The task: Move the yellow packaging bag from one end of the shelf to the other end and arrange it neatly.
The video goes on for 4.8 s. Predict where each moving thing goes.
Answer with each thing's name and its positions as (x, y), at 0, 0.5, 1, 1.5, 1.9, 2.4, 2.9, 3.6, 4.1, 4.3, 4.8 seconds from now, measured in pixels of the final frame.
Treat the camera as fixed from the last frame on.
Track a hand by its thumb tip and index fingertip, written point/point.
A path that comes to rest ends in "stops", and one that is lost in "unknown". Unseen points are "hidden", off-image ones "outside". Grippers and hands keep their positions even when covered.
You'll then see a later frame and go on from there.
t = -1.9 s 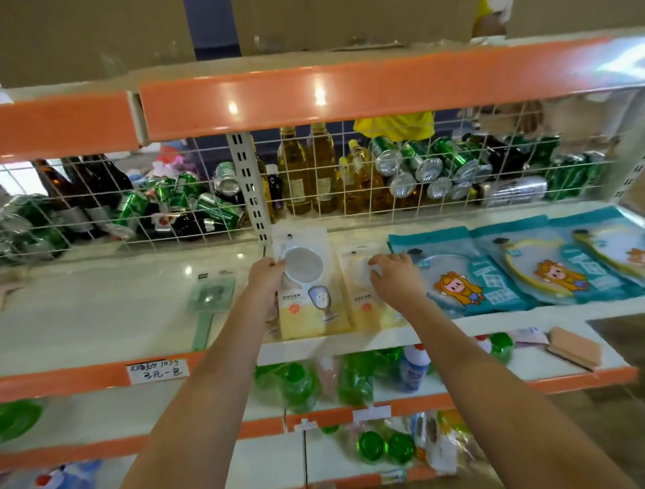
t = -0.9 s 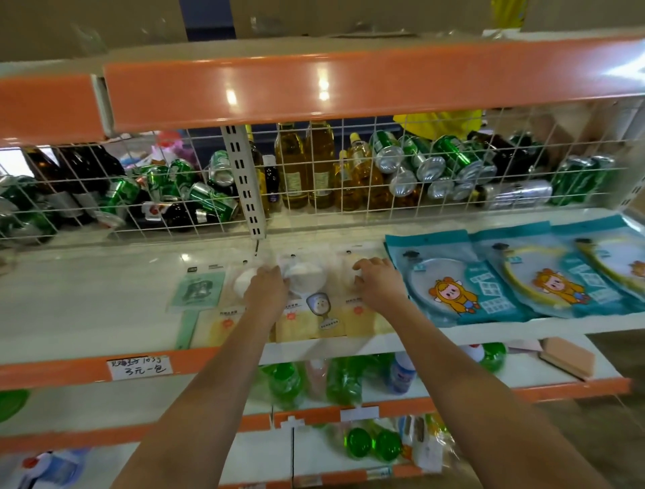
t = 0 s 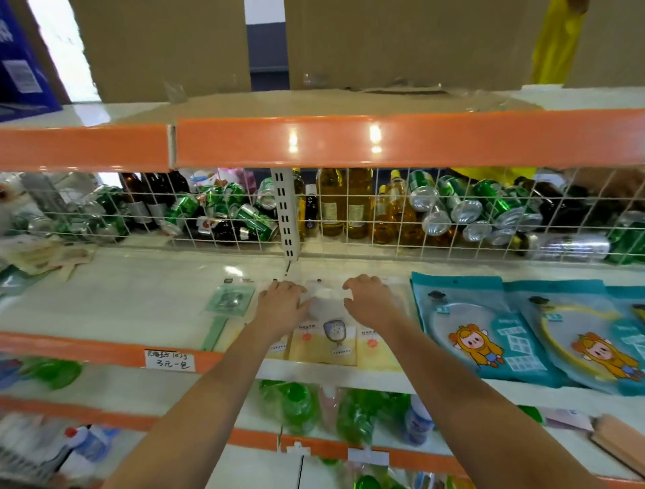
yellow packaged hand mirror: (28, 255) (28, 255) (28, 255) (28, 255) (28, 255) (28, 255) (28, 255) (28, 255) outside outside outside
left hand: (307, 298)/(304, 284) (210, 308)/(202, 293) outside outside outside outside outside outside outside outside outside
right hand: (348, 294)/(345, 280) (229, 304)/(227, 287) (44, 336)/(53, 313) outside outside outside outside outside outside outside outside

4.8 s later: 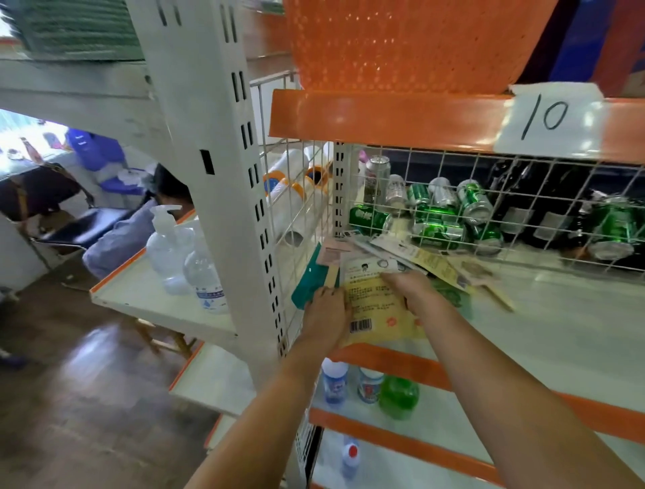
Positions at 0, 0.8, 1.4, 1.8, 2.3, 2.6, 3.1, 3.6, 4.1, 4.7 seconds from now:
yellow packaged hand mirror: (375, 299) (386, 311) (434, 339) (528, 388) outside outside hidden hidden hidden hidden
left hand: (345, 297)/(341, 295) (339, 283)/(342, 285) (388, 304)/(384, 296) (461, 325)/(457, 316) outside outside outside unknown
right hand: (378, 274)/(385, 280) (391, 291)/(393, 295) (448, 328)/(446, 324) (555, 378)/(550, 374) outside outside unknown

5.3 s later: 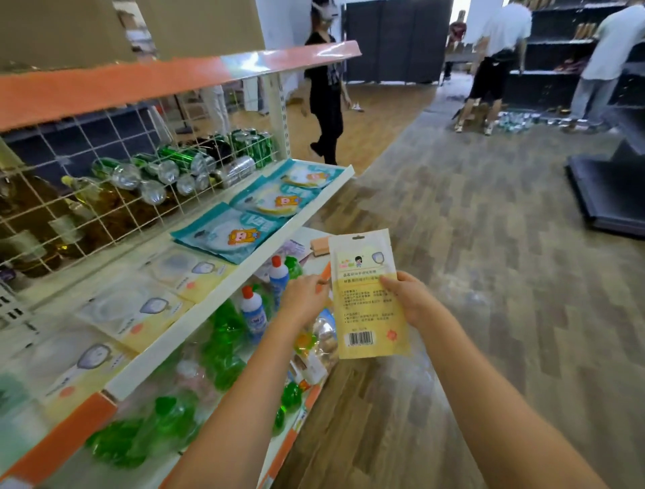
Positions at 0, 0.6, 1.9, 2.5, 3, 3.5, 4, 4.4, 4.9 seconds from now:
yellow packaged hand mirror: (368, 294) (316, 259) (225, 310) (209, 301) (192, 279) (226, 287) (208, 281) (207, 314) (191, 363)
left hand: (326, 283)/(326, 284) (277, 262)/(276, 263) (186, 305)/(192, 311) (177, 286)/(181, 287) (186, 279)/(181, 283) (204, 268)/(198, 279) (170, 285)/(168, 296) (177, 315)/(175, 318) (157, 365)/(146, 379)
right hand: (378, 281)/(375, 278) (325, 241)/(321, 239) (233, 288)/(225, 285) (227, 295)/(229, 269) (237, 309)/(227, 270) (271, 285)/(242, 272) (243, 288)/(234, 287) (238, 308)/(232, 312) (221, 312)/(211, 305)

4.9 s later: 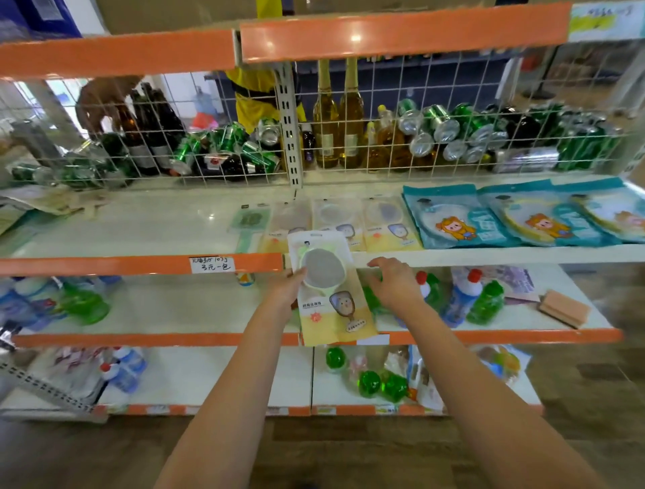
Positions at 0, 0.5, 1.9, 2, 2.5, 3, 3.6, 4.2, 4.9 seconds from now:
yellow packaged hand mirror: (330, 286) (284, 232) (293, 228) (292, 229) (284, 228) stops
left hand: (308, 268)/(301, 270) (265, 215)/(264, 221) (274, 214)/(266, 212) (274, 215)/(265, 210) (262, 219)/(256, 209) (145, 245)/(132, 233) (22, 278)/(8, 270) outside outside
right hand: (371, 272)/(371, 261) (334, 221)/(336, 210) (324, 210)/(323, 209) (323, 211)/(322, 209) (275, 214)/(273, 206) (156, 235)/(153, 224) (39, 264)/(47, 252) outside outside

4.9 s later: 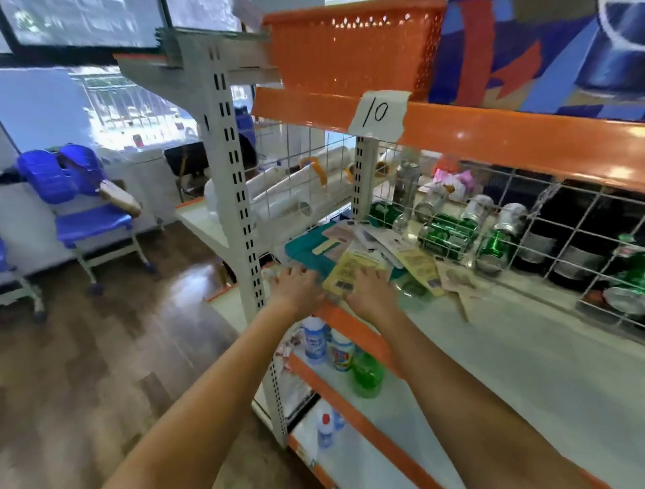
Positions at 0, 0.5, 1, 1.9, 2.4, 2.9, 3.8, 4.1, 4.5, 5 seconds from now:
yellow packaged hand mirror: (355, 270) (355, 270) (355, 270) (362, 280) (362, 284) (348, 265) (364, 276) (393, 292) (472, 351) outside
left hand: (328, 290)/(317, 273) (324, 266)/(318, 255) (330, 256)/(332, 250) (329, 264)/(333, 254) (327, 264)/(331, 256) (327, 263)/(331, 256) (329, 267)/(333, 259) (357, 261)/(359, 253) (423, 304)/(426, 297) (597, 445)/(602, 436)
right hand: (342, 290)/(355, 270) (335, 264)/(348, 253) (340, 256)/(357, 249) (347, 269)/(369, 259) (352, 278)/(366, 264) (354, 267)/(357, 255) (380, 282)/(382, 286) (416, 303)/(405, 304) (493, 373)/(481, 367) outside

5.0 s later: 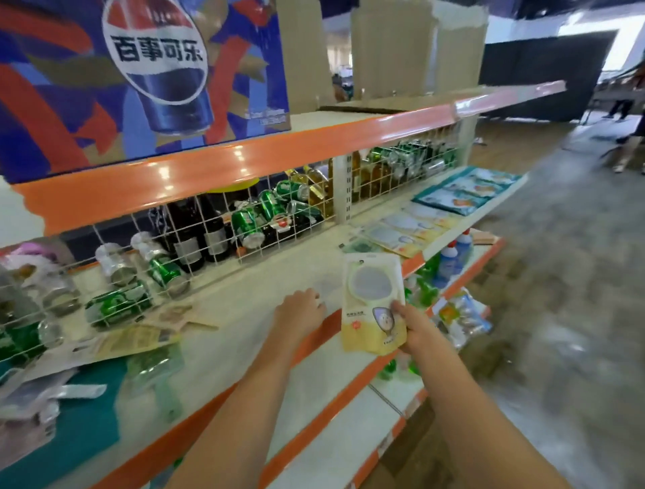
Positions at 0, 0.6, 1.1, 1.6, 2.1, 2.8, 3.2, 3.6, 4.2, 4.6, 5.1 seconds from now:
yellow packaged hand mirror: (373, 302) (509, 314) (644, 321) outside outside outside outside (588, 198) (517, 180) (490, 188) (482, 190)
left hand: (320, 301)/(315, 297) (463, 289)/(457, 286) (581, 294)/(568, 292) (624, 298)/(610, 296) outside/(638, 255) outside (621, 215)/(609, 219) (569, 196)/(559, 202) (509, 180)/(499, 185) (489, 190)/(483, 195) (475, 187)/(482, 193)
right hand: (389, 306)/(382, 309) (511, 298)/(512, 310) outside/(643, 314) outside outside outside outside (608, 194)/(596, 195) (530, 176)/(524, 177) (499, 184)/(491, 188) (484, 188)/(478, 190)

